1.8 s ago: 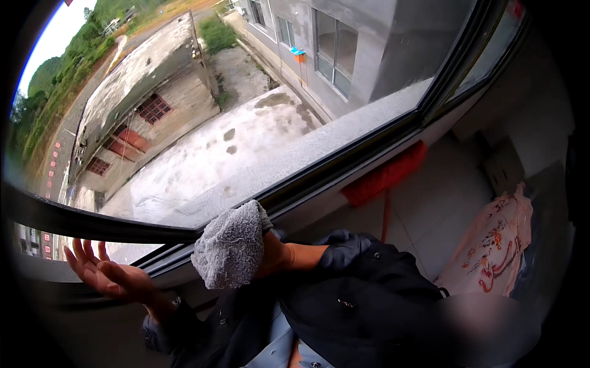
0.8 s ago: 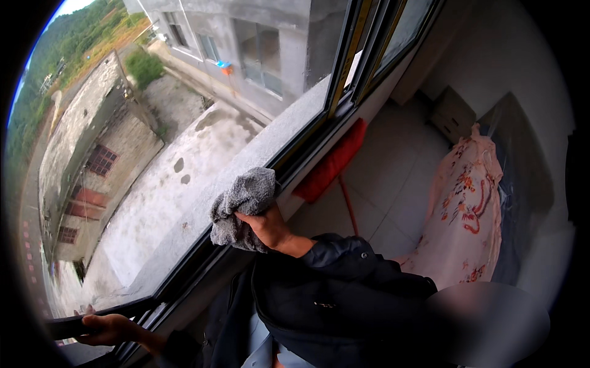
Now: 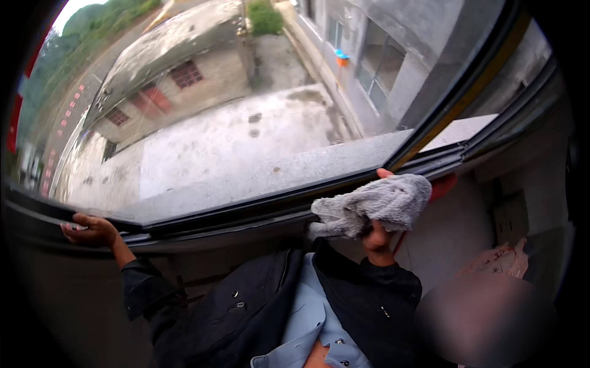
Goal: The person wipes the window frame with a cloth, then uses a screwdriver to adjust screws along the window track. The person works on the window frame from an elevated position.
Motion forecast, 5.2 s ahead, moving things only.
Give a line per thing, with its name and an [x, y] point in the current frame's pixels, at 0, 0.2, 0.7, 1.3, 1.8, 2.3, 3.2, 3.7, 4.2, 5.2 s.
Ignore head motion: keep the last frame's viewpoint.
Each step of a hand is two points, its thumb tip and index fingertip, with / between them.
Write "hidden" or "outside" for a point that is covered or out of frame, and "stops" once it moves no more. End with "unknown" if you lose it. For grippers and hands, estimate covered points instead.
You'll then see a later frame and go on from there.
gray terry cloth: [373, 206] [383, 192] [359, 189] [285, 210] [233, 226] [249, 220] [223, 250] [227, 278] [216, 269] [240, 255]
dark-framed sliding window sash: [240, 106] [187, 136] [186, 146] [108, 150] [70, 187] [80, 197] [138, 213] stops
left hand: [77, 211]/[64, 223] [84, 213]/[69, 229] [84, 220]/[75, 235] [91, 230]/[85, 238] [88, 232]/[84, 231] [88, 232]/[85, 231] [162, 269]/[151, 250] [237, 293]/[220, 272] [195, 291]/[200, 266] [206, 270]/[213, 246]
right hand: [371, 211]/[380, 172] [400, 187]/[409, 157] [353, 193]/[348, 180] [271, 231]/[268, 206] [234, 245]/[223, 225] [246, 242]/[232, 212] [236, 272]/[221, 257] [249, 292]/[241, 280] [241, 279]/[234, 258] [272, 259]/[274, 252]

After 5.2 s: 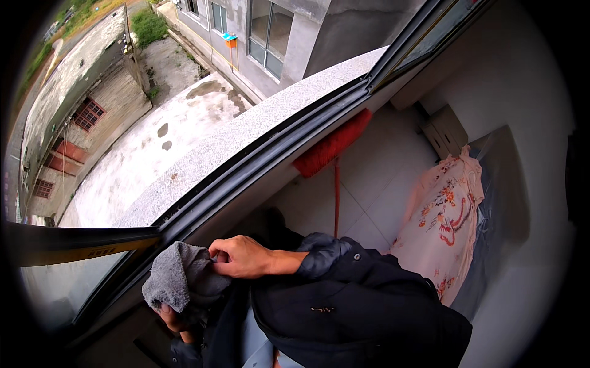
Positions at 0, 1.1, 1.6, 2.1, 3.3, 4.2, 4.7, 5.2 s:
gray terry cloth: [183, 276] [261, 264] [280, 253] [279, 260] [287, 325] [222, 319] [230, 308] [285, 293]
left hand: [161, 308]/[155, 278] [263, 272]/[250, 254] [282, 252]/[269, 247] [286, 269]/[269, 258] [298, 334]/[280, 330] [325, 308]/[324, 305] [355, 273]/[355, 270] [391, 287]/[392, 287]
right hand: [215, 266]/[215, 258] [269, 263]/[254, 262] [278, 258]/[263, 258] [282, 267]/[269, 267] [300, 311]/[286, 317] [229, 314]/[228, 312] [230, 307]/[226, 304] [284, 290]/[282, 291]

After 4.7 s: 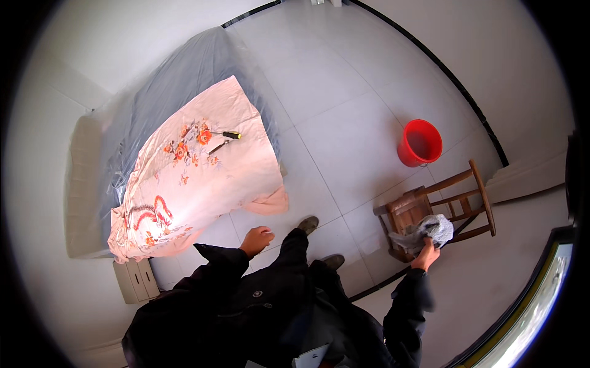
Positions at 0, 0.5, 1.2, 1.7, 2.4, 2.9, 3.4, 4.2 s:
gray terry cloth: [426, 233] [363, 236] [323, 214] [311, 205] [336, 213] [395, 295] [422, 328] [464, 356]
black and yellow screwdriver: [228, 134] [228, 134] [228, 134] [237, 143] [311, 231] [386, 334] [415, 366] outside
small brown-handled scraping tool: [218, 147] [218, 147] [225, 141] [242, 157] [315, 225] [388, 345] [451, 341] hidden
left hand: [273, 235]/[270, 232] [228, 175]/[227, 171] [225, 155]/[226, 150] [232, 148]/[236, 141] [304, 221]/[315, 204] [361, 309]/[380, 295] [423, 320]/[438, 300] [484, 347]/[487, 341]
right hand: [427, 238]/[427, 236] [364, 244]/[366, 240] [321, 224]/[321, 223] [306, 218]/[308, 219] [316, 231]/[321, 235] [378, 308]/[366, 287] [416, 337]/[403, 328] outside

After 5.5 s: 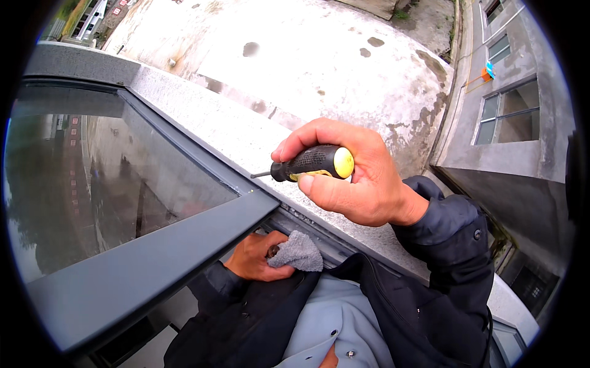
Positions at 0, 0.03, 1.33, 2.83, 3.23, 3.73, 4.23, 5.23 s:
gray terry cloth: [298, 252] [297, 253] [281, 248] [287, 245] [283, 245] [288, 245] [285, 245] [292, 245]
black and yellow screwdriver: [306, 166] [303, 169] [308, 240] [341, 285] [320, 264] [334, 278] [314, 252] [332, 257]
small brown-handled scraping tool: [272, 251] [271, 253] [261, 260] stops
left hand: [291, 266]/[288, 242] [291, 266]/[289, 242] [279, 254]/[271, 217] [279, 254]/[274, 217] [278, 254]/[273, 218] [278, 254]/[275, 219] stops
right hand: [304, 180]/[292, 159] [303, 182]/[290, 162] [317, 249]/[296, 232] [339, 284]/[340, 272] [324, 264]/[305, 253] [338, 275]/[321, 266] [321, 260]/[309, 247] [329, 263]/[326, 251]

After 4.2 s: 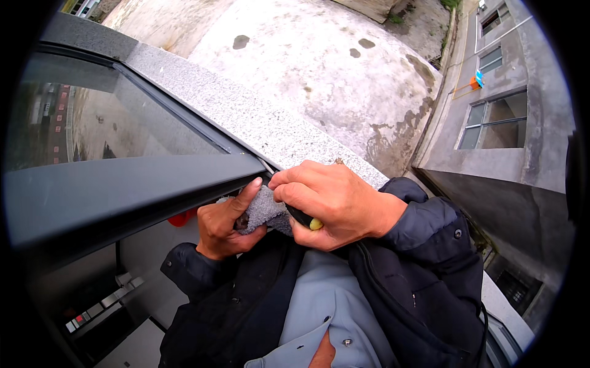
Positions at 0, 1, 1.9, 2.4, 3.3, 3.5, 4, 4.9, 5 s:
black and yellow screwdriver: [294, 208] [311, 205] [306, 212] [305, 213] [297, 201] [296, 200] [286, 191] [296, 194] [301, 195]
right hand: [300, 219]/[289, 201] [308, 214]/[305, 197] [314, 218]/[298, 202] [316, 228]/[309, 215] [306, 242]/[305, 228] [313, 247]/[313, 233] [307, 230]/[296, 218] [318, 229]/[310, 216] [322, 230]/[310, 218]

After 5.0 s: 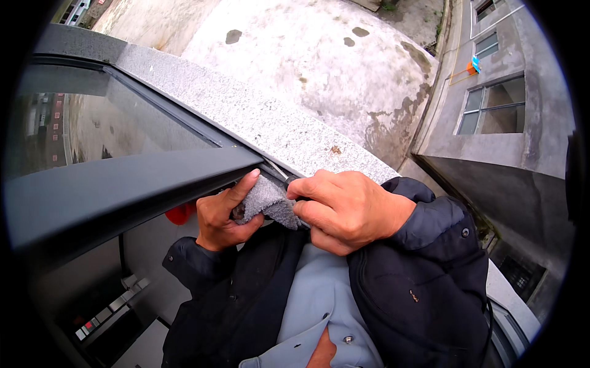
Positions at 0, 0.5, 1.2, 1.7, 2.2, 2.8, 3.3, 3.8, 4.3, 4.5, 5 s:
black and yellow screwdriver: [297, 187] [305, 192] [319, 193] [317, 194] [317, 195] [317, 195] [316, 194] [303, 186] [301, 183] [280, 168] [325, 198]
right hand: [321, 221]/[308, 210] [331, 226]/[319, 215] [332, 221]/[312, 187] [328, 222]/[306, 187] [327, 221]/[307, 188] [321, 221]/[303, 186] [322, 224]/[305, 187] [316, 220]/[298, 183] [312, 214]/[292, 177] [295, 199]/[271, 163] [332, 226]/[333, 203]

